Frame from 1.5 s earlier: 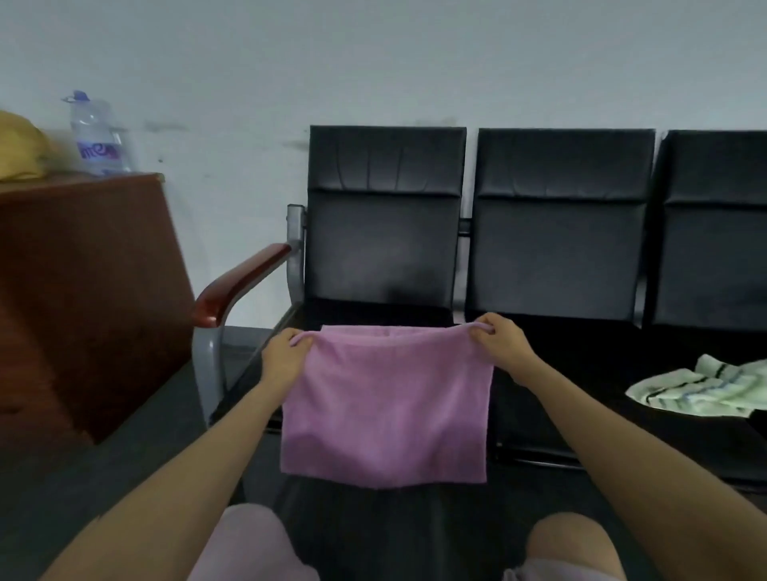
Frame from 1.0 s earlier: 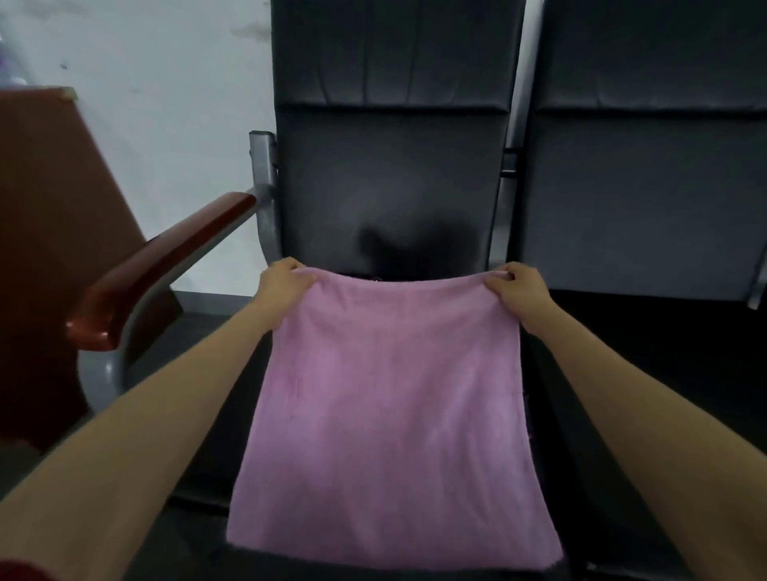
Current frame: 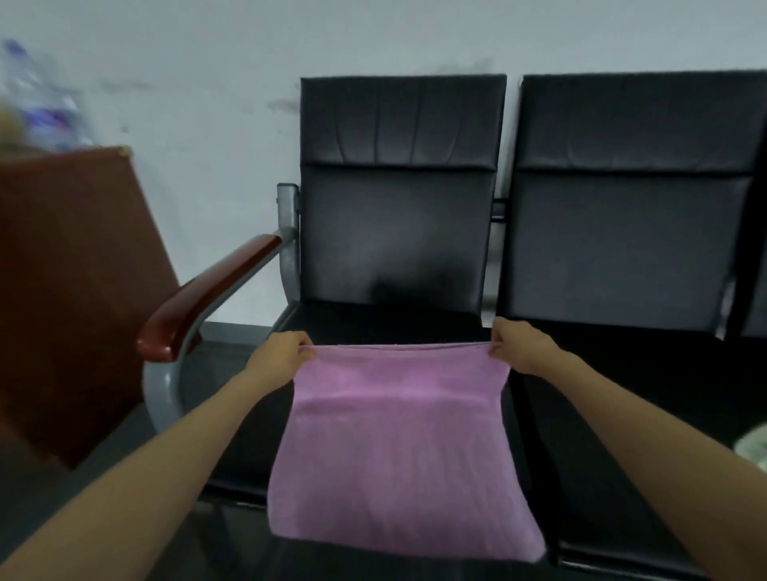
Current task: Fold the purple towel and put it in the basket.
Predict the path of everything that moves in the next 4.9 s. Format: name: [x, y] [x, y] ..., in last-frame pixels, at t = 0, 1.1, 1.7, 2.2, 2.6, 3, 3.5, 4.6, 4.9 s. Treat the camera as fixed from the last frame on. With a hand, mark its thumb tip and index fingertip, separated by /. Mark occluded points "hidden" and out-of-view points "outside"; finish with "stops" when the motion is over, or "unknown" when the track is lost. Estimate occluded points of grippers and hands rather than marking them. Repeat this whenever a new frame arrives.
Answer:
purple towel: [401, 449] [414, 378] [394, 445] [396, 445] [395, 439] [392, 438] [391, 447] [385, 448] [385, 454]
left hand: [312, 349]/[312, 354] [261, 254]/[273, 210] [277, 409]/[261, 435] [301, 383]/[297, 388] [310, 396]/[313, 390] [382, 421]/[374, 396] [327, 430]/[309, 405] [309, 392]/[320, 373] [355, 389]/[360, 359]
right hand: [496, 347]/[497, 344] [587, 258]/[556, 213] [514, 410]/[542, 431] [502, 391]/[493, 389] [484, 400]/[474, 390] [398, 418]/[399, 396] [448, 433]/[458, 403] [389, 438]/[398, 405] [374, 435]/[376, 409]

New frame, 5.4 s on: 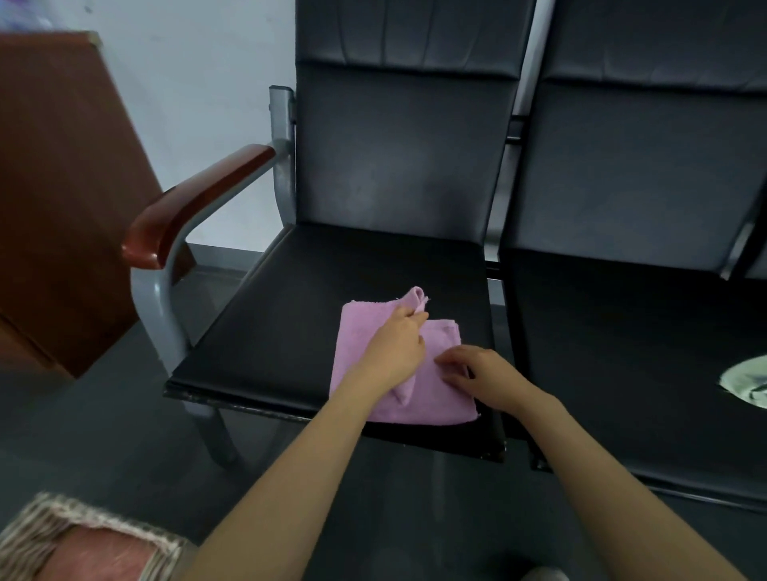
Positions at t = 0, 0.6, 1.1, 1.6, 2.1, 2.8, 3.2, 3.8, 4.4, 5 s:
purple towel: [401, 363] [401, 366] [415, 367] [411, 366] [412, 367] [415, 342] [432, 348] [430, 338] [427, 318] [261, 379]
left hand: [415, 330]/[424, 306] [359, 323]/[362, 305] [386, 350]/[377, 325] [384, 349]/[378, 322] [382, 348]/[346, 328] [373, 315]/[353, 311] [384, 318]/[393, 300] [388, 335]/[383, 310] [377, 309]/[355, 280] [214, 361]/[231, 361]
right hand: [446, 372]/[435, 359] [427, 351]/[446, 366] [448, 355]/[456, 341] [407, 343]/[407, 320] [442, 349]/[481, 333] [454, 319]/[469, 326] [478, 304]/[465, 296] [470, 341]/[470, 306] [468, 315]/[474, 298] [306, 350]/[297, 335]

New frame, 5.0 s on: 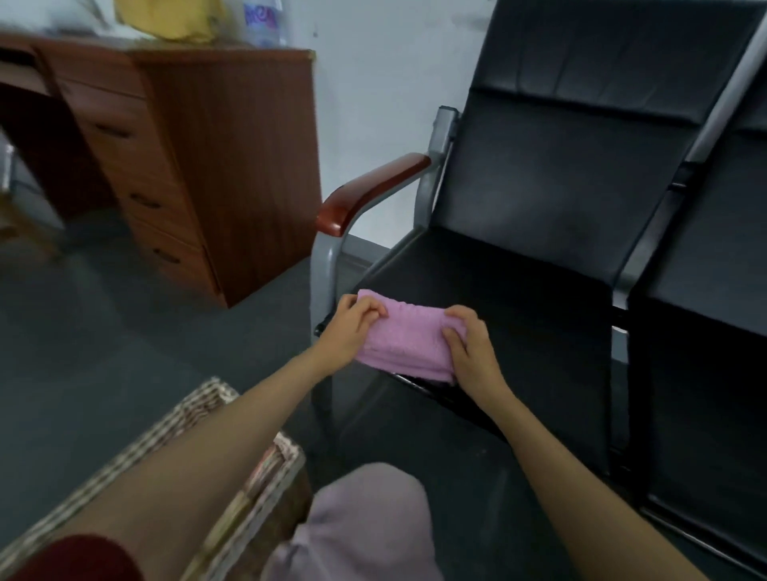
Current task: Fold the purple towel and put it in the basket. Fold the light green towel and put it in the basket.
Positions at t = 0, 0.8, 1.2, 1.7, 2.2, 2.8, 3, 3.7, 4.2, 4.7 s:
purple towel: [409, 338] [198, 470] [146, 538] [141, 551] [145, 548] hidden hidden hidden hidden hidden
left hand: [375, 314]/[386, 318] [155, 491]/[184, 451] [124, 532]/[144, 502] [143, 524]/[136, 492] [162, 559]/[157, 524] [476, 362]/[471, 335] [648, 404]/[644, 377] outside outside outside
right hand: [447, 326]/[443, 312] [222, 471]/[217, 434] [171, 545]/[158, 499] [162, 566]/[161, 528] [189, 538]/[183, 526] [529, 366]/[530, 336] [744, 446]/[744, 412] outside outside outside

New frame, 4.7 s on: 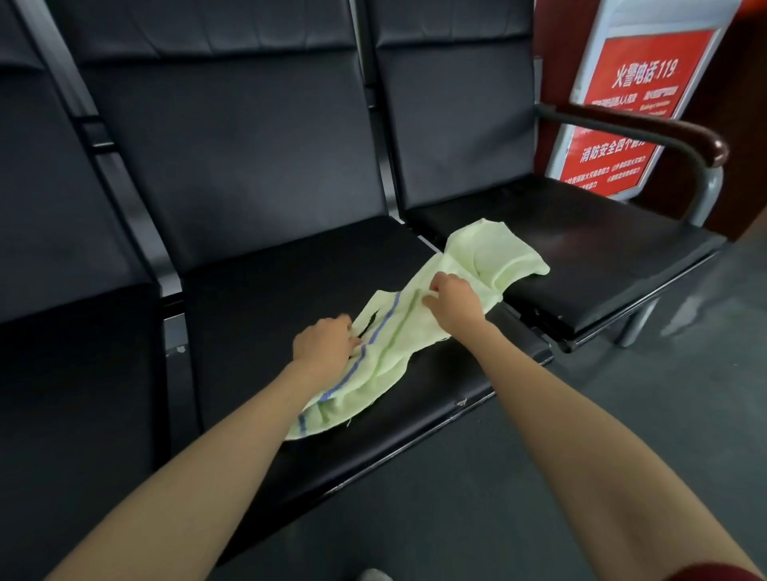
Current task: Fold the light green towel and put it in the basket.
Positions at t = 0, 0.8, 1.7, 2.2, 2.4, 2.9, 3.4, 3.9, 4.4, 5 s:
light green striped towel: [413, 317] [276, 379] [42, 527] outside outside outside outside outside outside outside
left hand: [355, 327]/[346, 319] [42, 426]/[55, 427] outside outside outside outside outside outside outside outside
right hand: [428, 294]/[433, 288] [219, 435]/[216, 438] [51, 386]/[55, 379] outside outside/[38, 505] [48, 469]/[86, 450] [19, 456]/[41, 454] outside [17, 496]/[50, 452] outside

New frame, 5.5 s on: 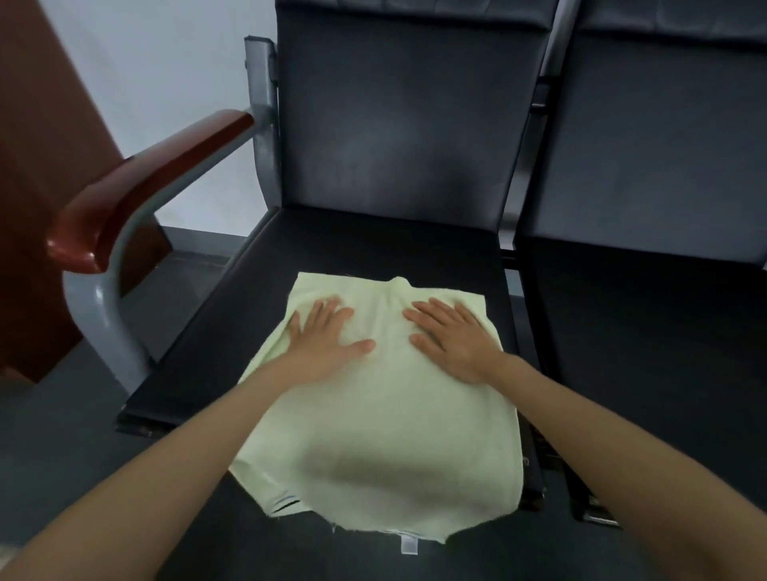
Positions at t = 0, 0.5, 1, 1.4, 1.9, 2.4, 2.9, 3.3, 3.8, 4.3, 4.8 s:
light green striped towel: [383, 407] [386, 370] [387, 357] [388, 348] [388, 297] [383, 275] [392, 260] [452, 324] [454, 481] [420, 392] [401, 357]
left hand: [371, 342]/[353, 308] [371, 267]/[357, 247] [346, 273]/[341, 238] [352, 326]/[349, 296] [345, 313]/[345, 292] [337, 337]/[329, 323] [304, 277]/[305, 290] [187, 176]/[226, 194] [201, 247]/[232, 260] [305, 257]/[304, 254] [333, 248]/[329, 251]
right hand: [415, 333]/[407, 308] [405, 287]/[417, 274] [432, 260]/[440, 231] [426, 319]/[425, 289] [430, 317]/[426, 296] [440, 321]/[430, 305] [481, 275]/[480, 265] [705, 175]/[699, 193] [757, 279]/[729, 295] [534, 254]/[523, 260] [476, 255]/[473, 256]

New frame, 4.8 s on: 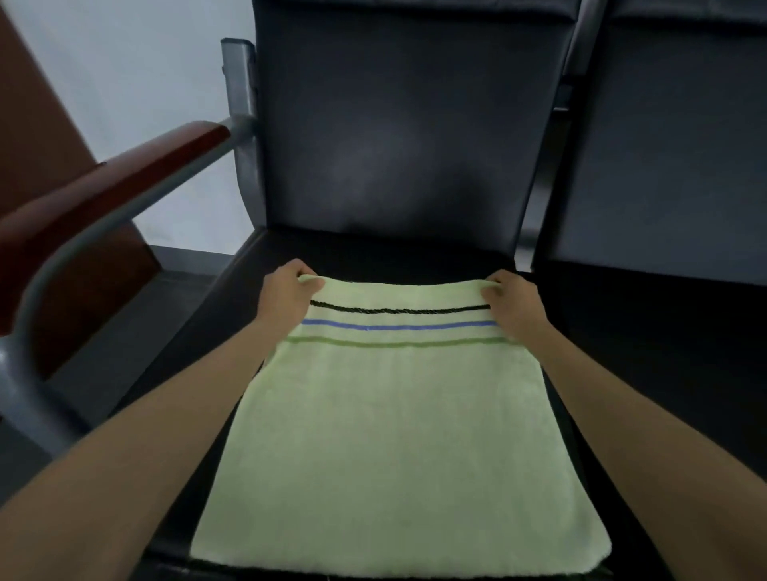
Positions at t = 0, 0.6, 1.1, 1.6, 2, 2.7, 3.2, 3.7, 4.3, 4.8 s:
light green striped towel: [401, 413] [406, 474] outside outside [431, 357] [385, 522] [380, 459] [374, 464] [372, 473] [376, 486]
left hand: [319, 281]/[315, 284] [307, 355]/[294, 346] [200, 345]/[108, 366] unknown
right hand: [491, 287]/[486, 287] [519, 345]/[500, 345] [763, 351]/outside unknown

